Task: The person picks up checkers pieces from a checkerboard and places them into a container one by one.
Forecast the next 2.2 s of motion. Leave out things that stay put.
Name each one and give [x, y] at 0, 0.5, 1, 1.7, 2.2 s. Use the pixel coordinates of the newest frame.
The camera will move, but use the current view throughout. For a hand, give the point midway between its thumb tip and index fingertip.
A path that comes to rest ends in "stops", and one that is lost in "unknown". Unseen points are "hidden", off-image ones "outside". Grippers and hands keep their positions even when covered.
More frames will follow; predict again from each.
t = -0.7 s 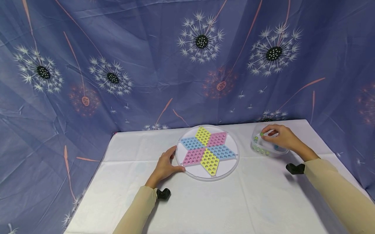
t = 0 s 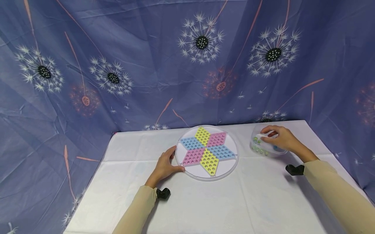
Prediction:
right hand: [265, 136] [265, 134] [263, 134] [260, 134] [259, 131]

